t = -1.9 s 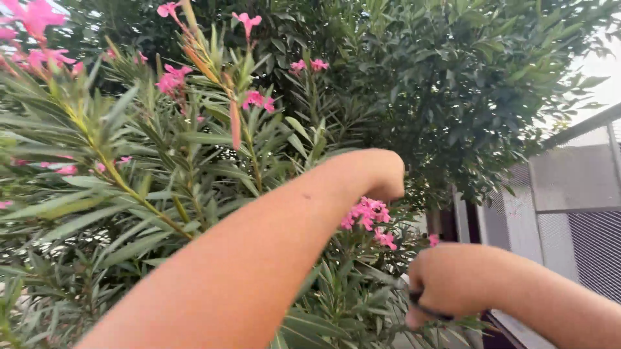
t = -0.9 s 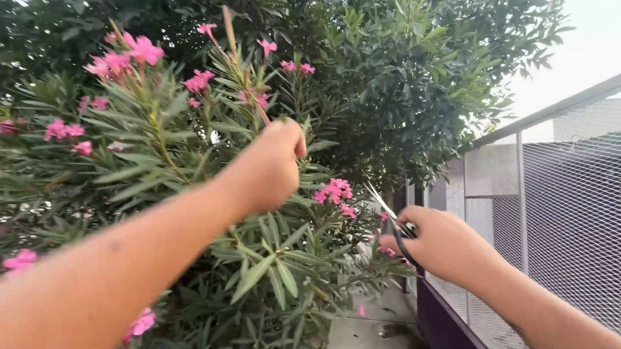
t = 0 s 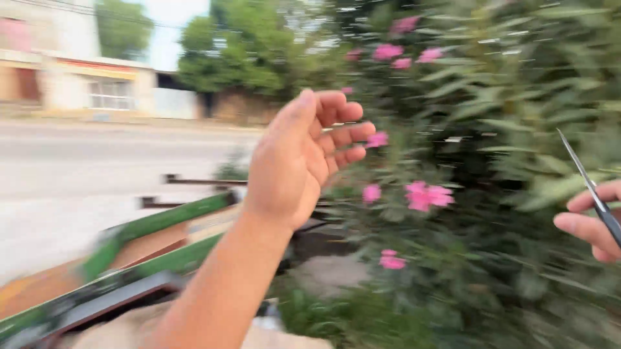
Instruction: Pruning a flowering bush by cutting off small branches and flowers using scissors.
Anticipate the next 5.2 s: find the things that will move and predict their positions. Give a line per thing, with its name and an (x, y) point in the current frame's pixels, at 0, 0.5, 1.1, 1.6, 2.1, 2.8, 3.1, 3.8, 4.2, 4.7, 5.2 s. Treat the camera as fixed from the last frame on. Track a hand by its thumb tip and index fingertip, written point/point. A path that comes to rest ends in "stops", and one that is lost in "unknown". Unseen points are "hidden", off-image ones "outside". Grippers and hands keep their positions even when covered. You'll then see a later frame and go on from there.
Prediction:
black-handled scissors: (597, 199) (424, 190) (364, 258) (402, 145) (616, 82) outside outside outside (607, 145) (528, 97) (510, 77)
left hand: (303, 93)/(340, 99) (13, 128)/(79, 128) (359, 232)/(364, 241) (373, 130)/(376, 141) (437, 124)/(429, 155) outside outside outside outside outside (478, 35)/(449, 27)
right hand: (559, 217)/(570, 207) (394, 210)/(398, 204) (345, 280)/(370, 260) (404, 161)/(405, 145) (595, 93)/outside outside outside outside (607, 148)/outside (525, 110)/(548, 87) (501, 89)/(533, 71)

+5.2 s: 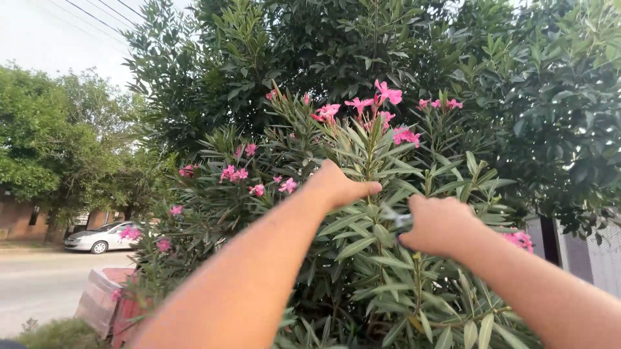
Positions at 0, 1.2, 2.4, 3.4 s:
black-handled scissors: (400, 223) (466, 301) outside outside
left hand: (383, 181)/(333, 165) (365, 261)/(361, 263) (380, 341)/(374, 337) outside
right hand: (399, 237)/(415, 218) (476, 327)/(484, 304) outside outside

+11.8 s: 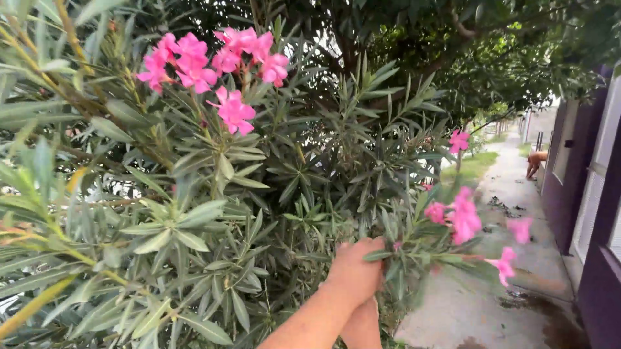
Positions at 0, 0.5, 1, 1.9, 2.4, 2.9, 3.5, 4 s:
black-handled scissors: hidden hidden hidden (346, 305) (346, 301) (346, 297) (357, 311) (355, 334)
leafy branch with pink flower clusters: (427, 250) (390, 164) (383, 173) (362, 194) (373, 190) (364, 184) (355, 189) (339, 182)
left hand: (372, 265)/(382, 258) (386, 221)/(381, 229) (386, 221)/(385, 229) (366, 226)/(371, 238) (375, 223)/(372, 234) (369, 217)/(374, 227) (359, 216)/(364, 228) (344, 208)/(353, 220)

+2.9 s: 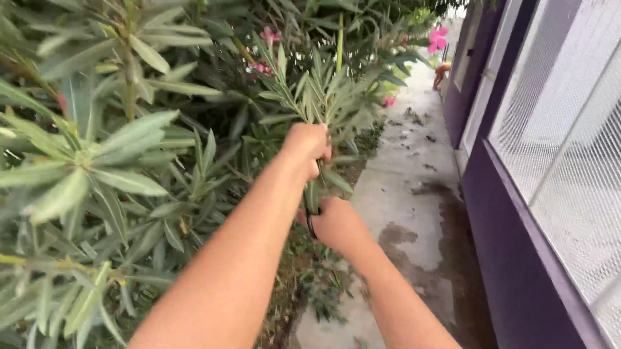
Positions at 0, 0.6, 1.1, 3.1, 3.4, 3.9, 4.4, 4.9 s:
black-handled scissors: (310, 215) (321, 227) (320, 246) (494, 175) (411, 168) (373, 187) (369, 228) (304, 244)
leafy branch with pink flower clusters: (315, 95) (309, 101) (292, 93) hidden hidden hidden hidden hidden
left hand: (324, 132)/(328, 143) (317, 132)/(321, 145) (301, 124)/(310, 137) (453, 192)/(458, 190) (417, 168)/(405, 160) (373, 179)/(374, 177) (370, 222)/(364, 218) (312, 201)/(298, 191)
right hand: (311, 214)/(315, 211) (304, 234)/(327, 237) (302, 249)/(326, 264) (518, 178)/(491, 178) (404, 181)/(402, 174) (373, 199)/(374, 192) (360, 231)/(374, 241) (315, 249)/(313, 257)

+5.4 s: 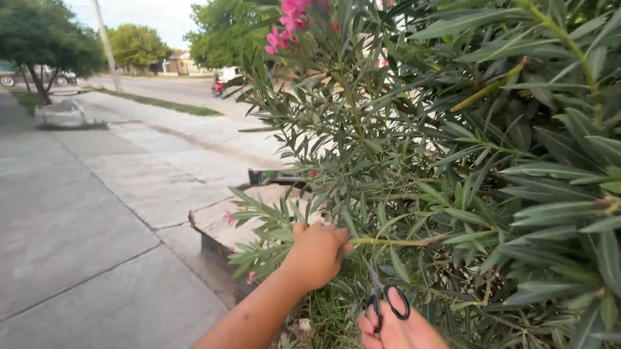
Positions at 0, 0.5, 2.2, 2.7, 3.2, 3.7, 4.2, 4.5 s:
black-handled scissors: (380, 291) (380, 288) (481, 332) hidden hidden hidden hidden hidden
leafy sprig with small pink buds: (277, 236) (291, 279) hidden hidden hidden hidden hidden hidden
left hand: (347, 244)/(338, 253) (350, 272)/(340, 288) (472, 247)/(469, 235) unknown
right hand: (390, 290)/(376, 321) (385, 285)/(378, 310) (493, 336)/outside unknown

